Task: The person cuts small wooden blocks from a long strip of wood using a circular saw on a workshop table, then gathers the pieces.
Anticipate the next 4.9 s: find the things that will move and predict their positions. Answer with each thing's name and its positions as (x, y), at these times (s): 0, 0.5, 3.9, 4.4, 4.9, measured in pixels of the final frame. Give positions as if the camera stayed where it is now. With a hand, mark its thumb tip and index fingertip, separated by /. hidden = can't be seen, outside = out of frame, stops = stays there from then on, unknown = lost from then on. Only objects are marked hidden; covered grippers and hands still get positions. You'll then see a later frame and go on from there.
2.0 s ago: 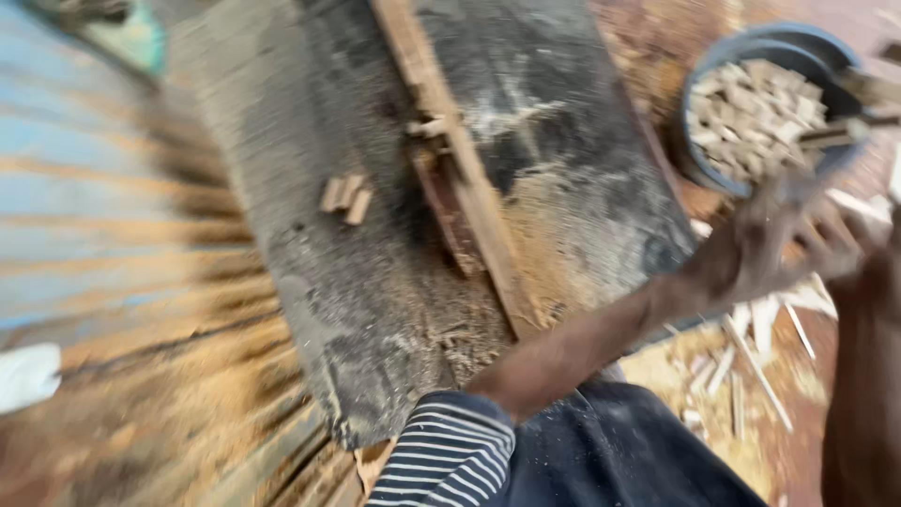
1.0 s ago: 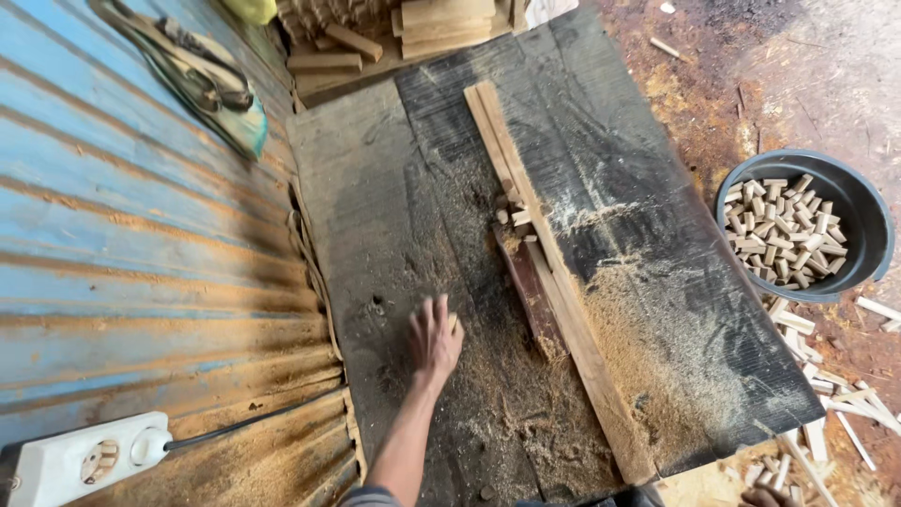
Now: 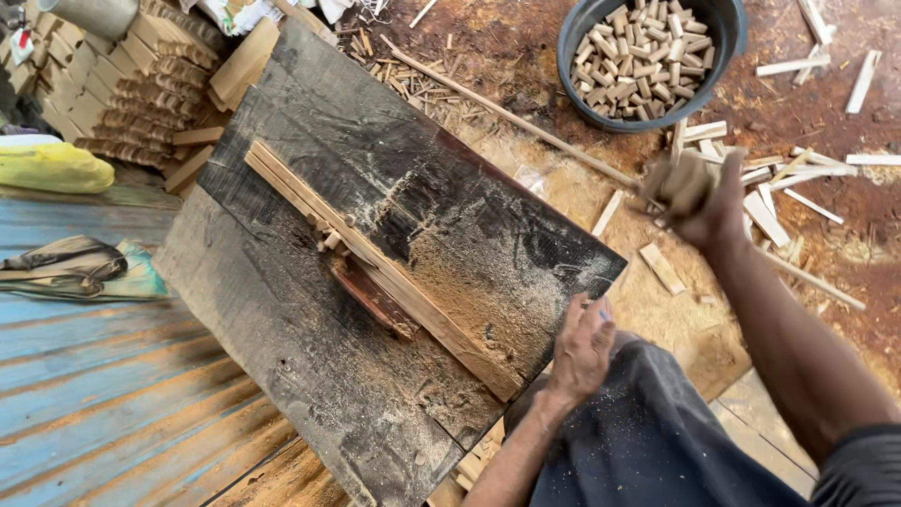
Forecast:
long wooden strip: (619, 177) (619, 177) outside (715, 112) outside
left hand: (611, 330)/(606, 302) (551, 347)/(555, 335) unknown
right hand: (745, 155)/(684, 189) (657, 399)/(665, 404) outside outside outside

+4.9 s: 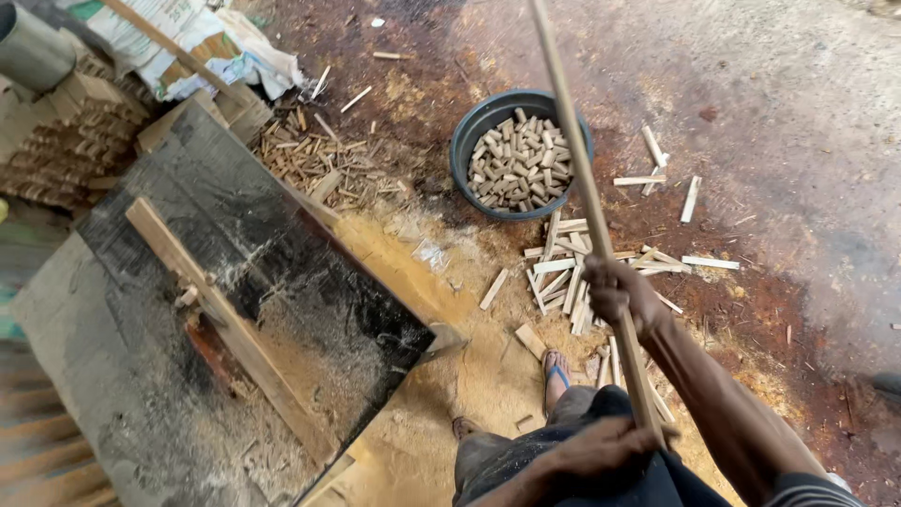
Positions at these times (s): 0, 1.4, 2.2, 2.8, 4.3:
long wooden strip: (594, 218) (298, 361) (301, 332) (306, 307) (293, 256)
left hand: (664, 441)/(675, 439) outside outside/(207, 499) (236, 433)/(215, 417) (237, 314)/(223, 304)
right hand: (591, 274)/(603, 285) (259, 460)/(261, 476) (335, 333)/(327, 314) (332, 311)/(356, 288) (357, 204)/(355, 195)

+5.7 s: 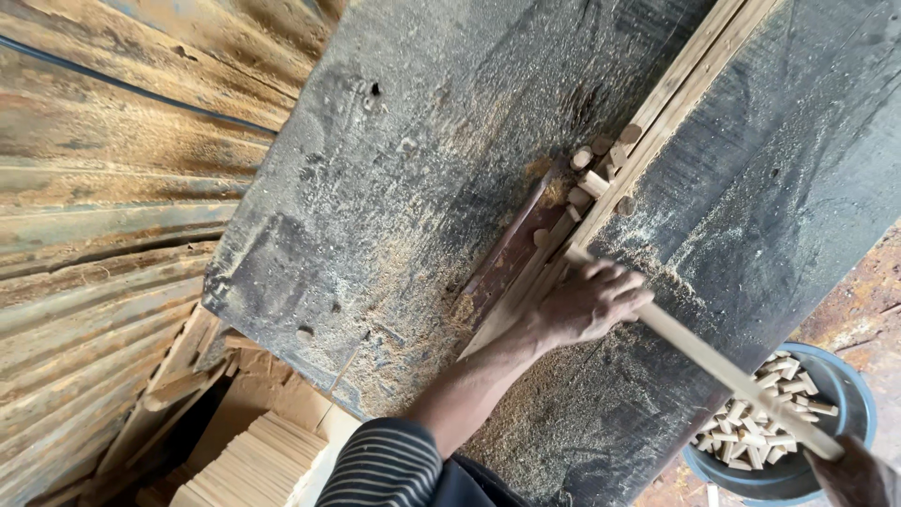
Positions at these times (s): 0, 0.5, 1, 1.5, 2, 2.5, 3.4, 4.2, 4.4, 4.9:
long wooden strip: (732, 377) (739, 492) (678, 427) (665, 392) (676, 367) (703, 361) (649, 405) (654, 405) (667, 410) (674, 380)
left hand: (628, 317)/(646, 303) (562, 375)/(571, 371) (507, 322)/(523, 308) (507, 295)/(520, 278) (516, 278)/(523, 265) (533, 262)/(538, 250) (459, 337)/(457, 328) (500, 313)/(515, 297) (508, 311)/(518, 295) (520, 288)/(523, 269)
right hand: (799, 452)/(823, 456) (637, 433)/(650, 404) (637, 411)/(634, 385) (611, 362)/(617, 339) (620, 344)/(623, 326) (637, 333)/(643, 307) (577, 367)/(588, 338) (557, 350)/(571, 326) (563, 354)/(575, 330) (607, 350)/(618, 330)

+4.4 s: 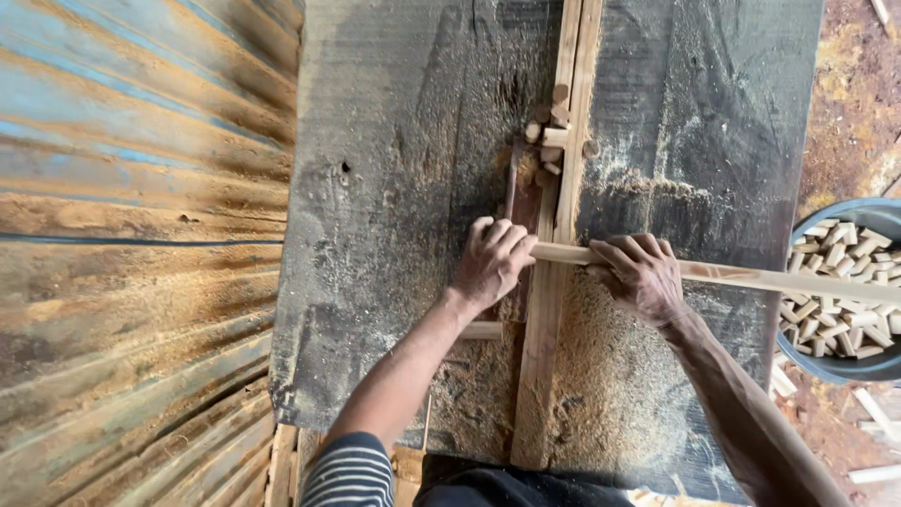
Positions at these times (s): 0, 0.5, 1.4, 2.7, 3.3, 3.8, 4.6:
long wooden strip: (711, 273) (701, 244) (747, 265) (732, 208) (704, 260) (710, 250) (747, 216)
small wooden block: hidden hidden (518, 283) (499, 303) stops
left hand: (533, 269)/(532, 248) (531, 243)/(524, 225) (512, 304)/(506, 285) (532, 213)/(522, 198) (485, 298)/(475, 272) (523, 255)/(515, 238) (534, 220)/(528, 205)
right hand: (599, 281)/(597, 254) (635, 259)/(633, 237) (619, 267)/(619, 240) (629, 222)/(631, 199) (583, 269)/(586, 243) (602, 264)/(598, 234) (646, 227)/(640, 202)

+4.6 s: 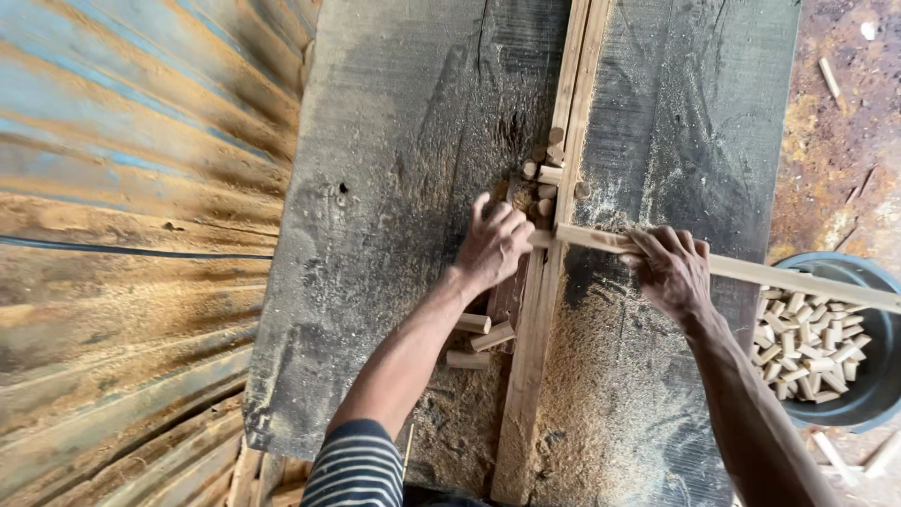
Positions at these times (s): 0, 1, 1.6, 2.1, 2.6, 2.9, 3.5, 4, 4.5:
long wooden strip: (729, 268) (697, 290) (722, 259) (689, 293) (687, 287) (690, 266) (711, 300) (681, 297) (690, 273)
small wooden block: hidden hidden hidden hidden hidden hidden (497, 275) (441, 271) (441, 271)
left hand: (531, 257)/(527, 242) (521, 278)/(521, 262) (525, 249)/(525, 233) (493, 293)/(485, 268) (521, 278)/(518, 260) (526, 261)/(522, 242) (495, 291)/(490, 278) (518, 283)/(519, 261) (521, 264)/(516, 251)
right hand: (635, 270)/(631, 247) (615, 298)/(613, 273) (621, 263)/(622, 240) (583, 293)/(585, 269) (602, 293)/(603, 267) (609, 274)/(613, 251) (604, 299)/(607, 274) (563, 293)/(573, 272) (610, 282)/(609, 257)

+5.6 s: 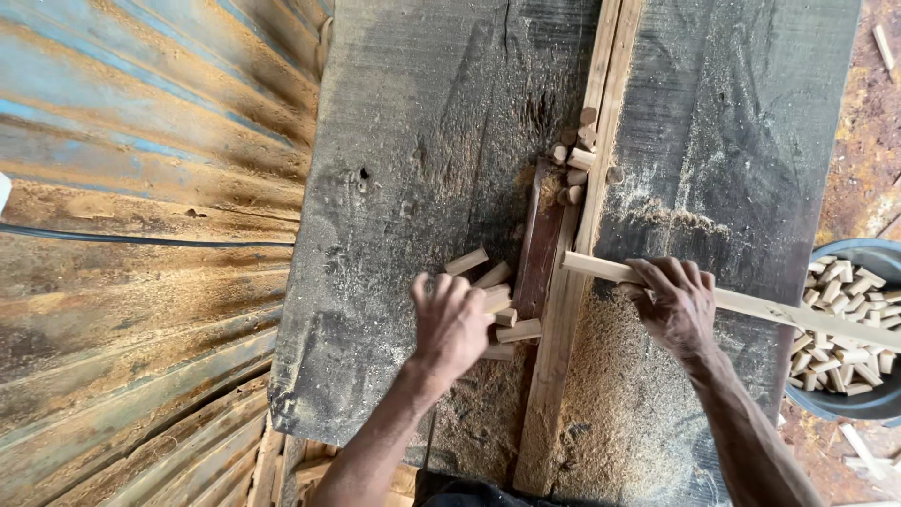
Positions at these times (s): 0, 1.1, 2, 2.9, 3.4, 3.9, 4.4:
long wooden strip: (732, 301) (735, 260) (731, 304) (747, 263) (765, 300) (732, 295) (737, 277)
left hand: (494, 323)/(482, 304) (554, 251)/(551, 233) (505, 308)/(491, 282) (557, 251)/(550, 235) (546, 281)/(541, 270) (544, 281)/(545, 260) (550, 260)/(547, 247)
right hand: (629, 296)/(632, 269) (650, 271)/(649, 244) (610, 296)/(614, 271) (648, 268)/(650, 244) (649, 286)/(650, 259) (597, 288)/(601, 265) (650, 279)/(650, 256)

